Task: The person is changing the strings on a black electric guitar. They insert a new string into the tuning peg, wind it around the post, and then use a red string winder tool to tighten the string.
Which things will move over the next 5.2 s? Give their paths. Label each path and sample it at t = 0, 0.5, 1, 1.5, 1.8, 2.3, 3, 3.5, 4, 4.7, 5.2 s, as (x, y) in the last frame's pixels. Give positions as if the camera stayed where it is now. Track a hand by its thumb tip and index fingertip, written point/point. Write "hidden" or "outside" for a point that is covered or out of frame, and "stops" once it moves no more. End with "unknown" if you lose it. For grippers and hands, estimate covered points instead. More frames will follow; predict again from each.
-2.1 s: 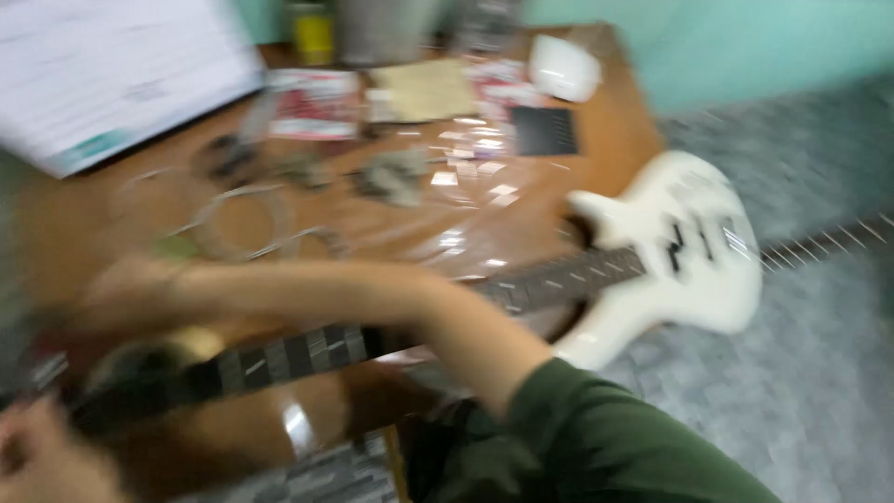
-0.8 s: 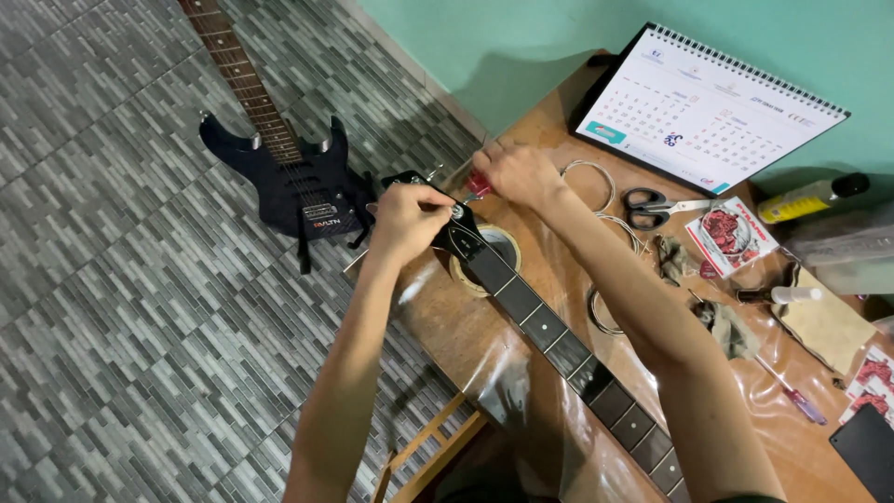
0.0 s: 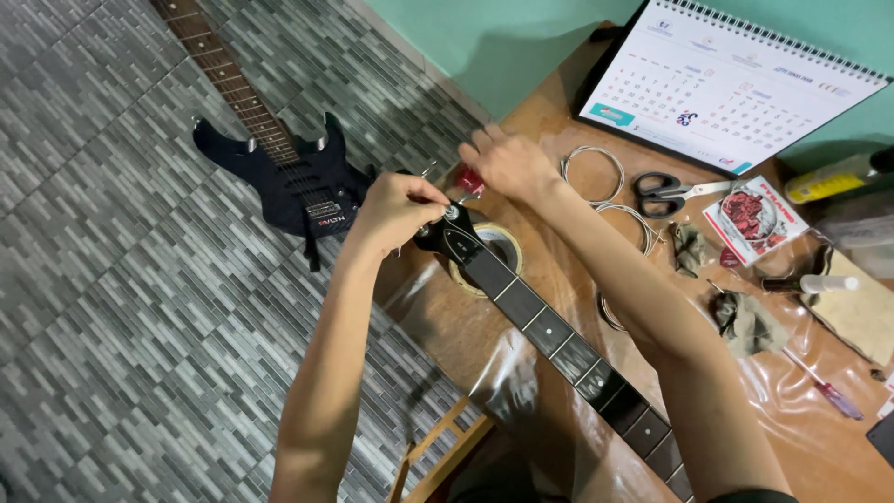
red string winder: (471, 182) (473, 189) (476, 184) (545, 223) (539, 274) (551, 292) stops
small green screwdriver: (566, 196) (566, 196) (566, 196) (566, 196) (566, 196) (556, 192) (469, 200) (461, 199) (464, 212) (455, 206) (463, 203)
right hand: (478, 159)/(474, 158) (482, 182)/(486, 180) (488, 171)/(495, 169) (543, 232)/(550, 217) (528, 272)/(543, 266) (555, 203)/(568, 200) (465, 203)/(466, 194) (456, 204)/(467, 198) (458, 210)/(464, 205) (456, 205)/(466, 200) (450, 219)/(456, 221)

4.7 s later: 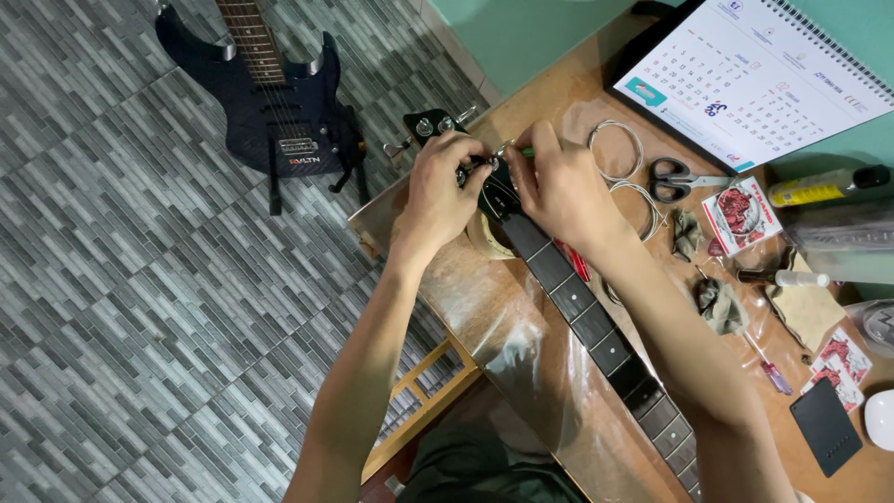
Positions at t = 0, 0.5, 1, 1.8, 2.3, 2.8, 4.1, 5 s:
small green screwdriver: (525, 152) (537, 150) (550, 147) (523, 146) hidden hidden (539, 163) hidden
right hand: (512, 153)/(523, 149) (509, 167)/(512, 170) (528, 156)/(529, 143) (517, 155)/(528, 154) (513, 154)/(526, 164) (507, 186)/(503, 174) (522, 161)/(527, 161) (513, 174)/(514, 178)

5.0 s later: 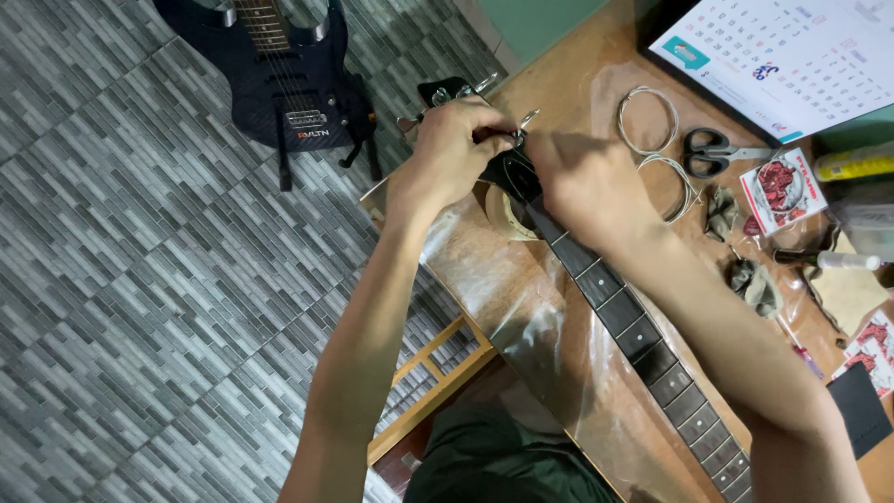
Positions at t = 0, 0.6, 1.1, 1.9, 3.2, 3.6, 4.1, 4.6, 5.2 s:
small green screwdriver: hidden hidden (551, 114) (560, 136) (646, 146) (634, 174) (624, 201) (616, 221) (616, 221)
left hand: (511, 146)/(520, 129) (511, 146)/(517, 129) (516, 148)/(514, 131) (511, 149)/(513, 134) (508, 143)/(515, 135) (512, 140)/(519, 126) (518, 128)/(521, 127) (521, 132)/(523, 129) (510, 140)/(531, 126)
right hand: (541, 154)/(542, 158) (543, 156)/(537, 153) (535, 127)/(535, 127) (546, 124)/(540, 125) (619, 133)/(613, 133) (616, 207)/(623, 204) (555, 177)/(554, 165) (526, 164)/(528, 160) (522, 152)/(518, 146)

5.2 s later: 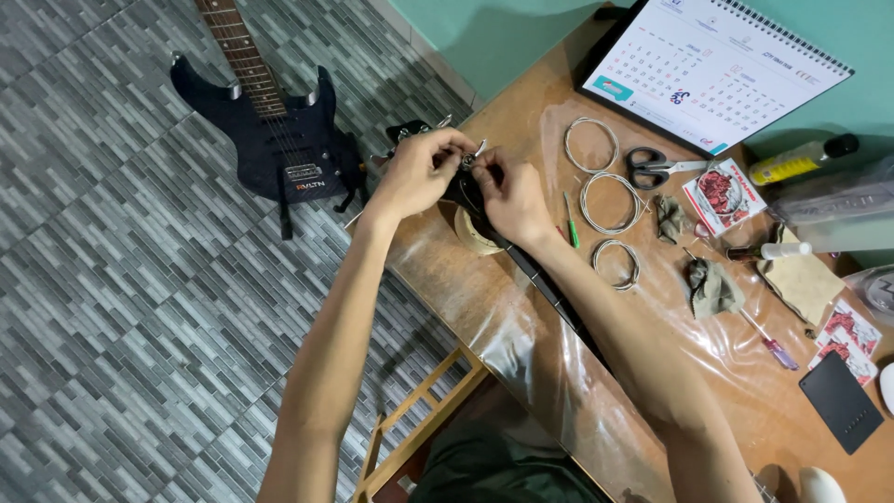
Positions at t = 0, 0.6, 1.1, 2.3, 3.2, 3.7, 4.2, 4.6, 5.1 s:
curled piece of guitar string: (468, 162) (469, 158) (453, 156) (502, 169) (640, 415) outside outside outside outside
left hand: (461, 161)/(476, 149) (468, 170)/(476, 148) (460, 180)/(464, 143) (497, 184)/(496, 159) (626, 412)/(622, 405) outside outside outside outside
right hand: (474, 172)/(471, 167) (477, 168)/(475, 164) (473, 153)/(467, 150) (515, 160)/(507, 162) (663, 399)/(658, 387) (686, 483)/(686, 478) outside outside outside

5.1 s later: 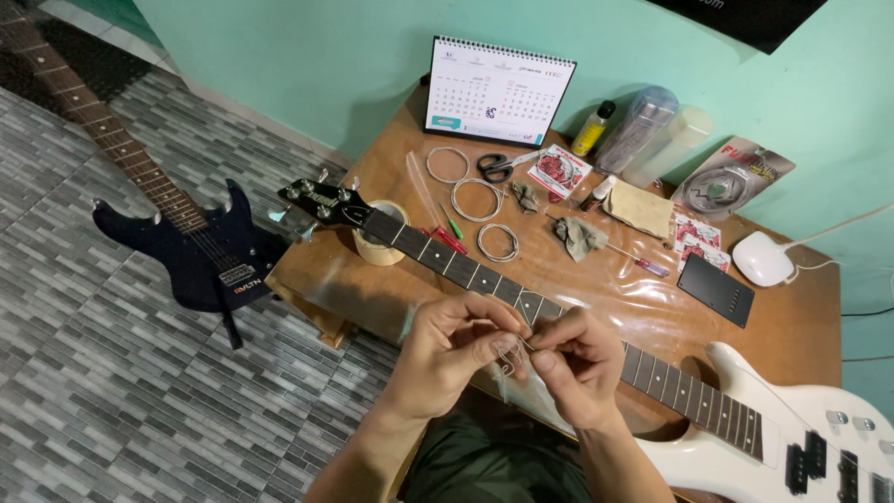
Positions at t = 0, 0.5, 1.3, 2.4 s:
curled piece of guitar string: (513, 354) (504, 329) (525, 327) (528, 324)
left hand: (516, 342)/(516, 331) (512, 345)/(500, 303) (520, 342)/(513, 332) (491, 322)/(491, 309)
right hand: (540, 357)/(539, 350) (540, 333)/(540, 334) (556, 329)/(544, 328) (526, 325)/(525, 326)

